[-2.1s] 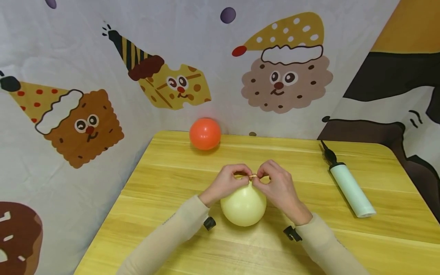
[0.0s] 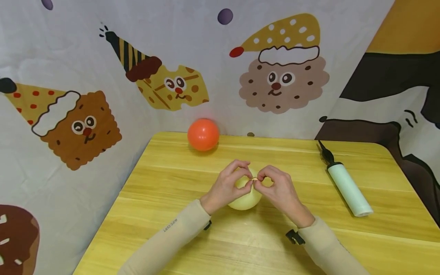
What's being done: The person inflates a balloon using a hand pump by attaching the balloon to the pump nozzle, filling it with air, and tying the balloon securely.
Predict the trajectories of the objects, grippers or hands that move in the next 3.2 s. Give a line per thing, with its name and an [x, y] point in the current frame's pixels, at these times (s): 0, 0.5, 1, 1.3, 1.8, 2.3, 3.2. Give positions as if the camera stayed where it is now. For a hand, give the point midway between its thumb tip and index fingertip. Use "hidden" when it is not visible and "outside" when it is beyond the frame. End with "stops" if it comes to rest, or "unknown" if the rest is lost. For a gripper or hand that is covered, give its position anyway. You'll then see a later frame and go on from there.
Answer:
pale yellow balloon: [243, 192] [241, 180] [238, 176] [236, 174] [242, 175] [241, 182] [239, 182]
left hand: [251, 180] [254, 181] [252, 182] [248, 182] [242, 179] [245, 183] [237, 170]

